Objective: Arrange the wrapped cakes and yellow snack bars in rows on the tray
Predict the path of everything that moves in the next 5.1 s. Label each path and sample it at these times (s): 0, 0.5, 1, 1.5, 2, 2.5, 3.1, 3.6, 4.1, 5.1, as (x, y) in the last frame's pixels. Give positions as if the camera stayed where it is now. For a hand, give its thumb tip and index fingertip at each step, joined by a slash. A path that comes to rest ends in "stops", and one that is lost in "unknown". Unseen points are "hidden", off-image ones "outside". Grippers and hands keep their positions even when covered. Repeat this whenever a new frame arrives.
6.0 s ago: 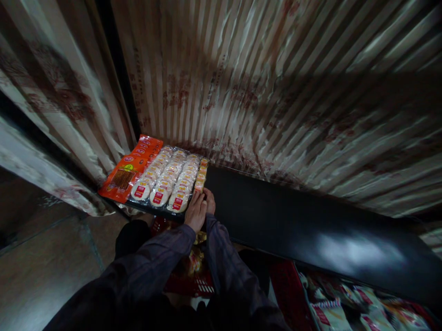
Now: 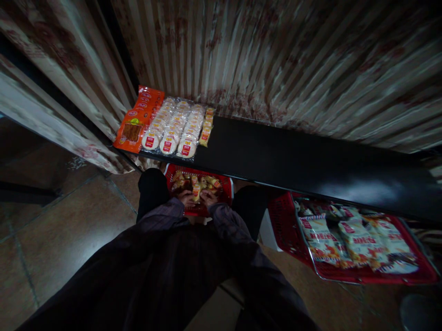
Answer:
yellow wrapped snack bar: (196, 191) (196, 190) (198, 189) (200, 174) (204, 156) (206, 147) (205, 142) (205, 140) stops
right hand: (199, 193)/(202, 194) (199, 193)/(201, 194) (197, 192)/(199, 194) (201, 183)/(203, 181) (206, 162)/(209, 161) (207, 153)/(210, 152) (207, 147)/(209, 146) (214, 140)/(213, 139) (210, 132)/(214, 131) (215, 134)/(217, 133)

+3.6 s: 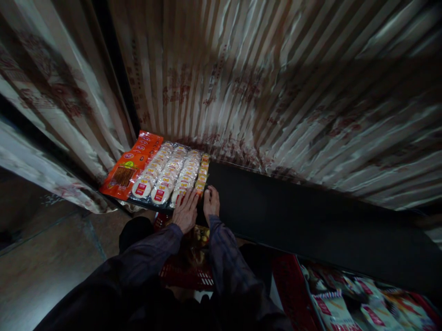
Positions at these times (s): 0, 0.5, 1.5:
right hand: (208, 191)/(207, 187) (204, 182)/(208, 178) (209, 184)/(211, 180)

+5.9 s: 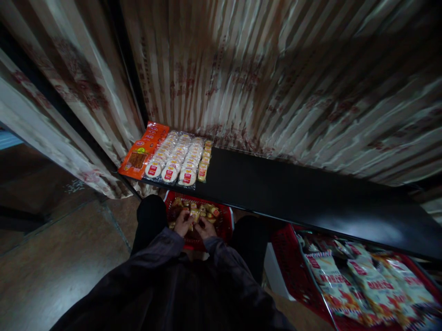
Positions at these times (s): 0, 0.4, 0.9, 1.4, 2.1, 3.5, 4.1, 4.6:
yellow wrapped snack bar: (195, 214) (199, 207) (204, 185) (204, 176) (202, 172) (203, 176) (202, 172) hidden
right hand: (194, 224)/(194, 222) (198, 214)/(198, 208) (205, 191)/(207, 184) (205, 183)/(206, 177) (209, 169)/(212, 163) unknown

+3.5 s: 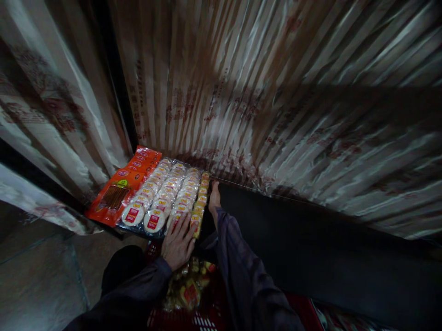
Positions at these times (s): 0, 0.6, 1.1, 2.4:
left hand: (194, 239)/(197, 222) (191, 239)/(195, 221) (166, 228)/(165, 210) (150, 217)/(147, 202)

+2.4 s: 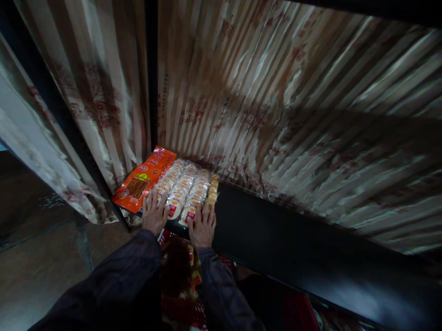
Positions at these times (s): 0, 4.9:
left hand: (167, 207)/(165, 194) (198, 265)/(194, 263)
right hand: (190, 217)/(198, 205) (211, 272)/(209, 262)

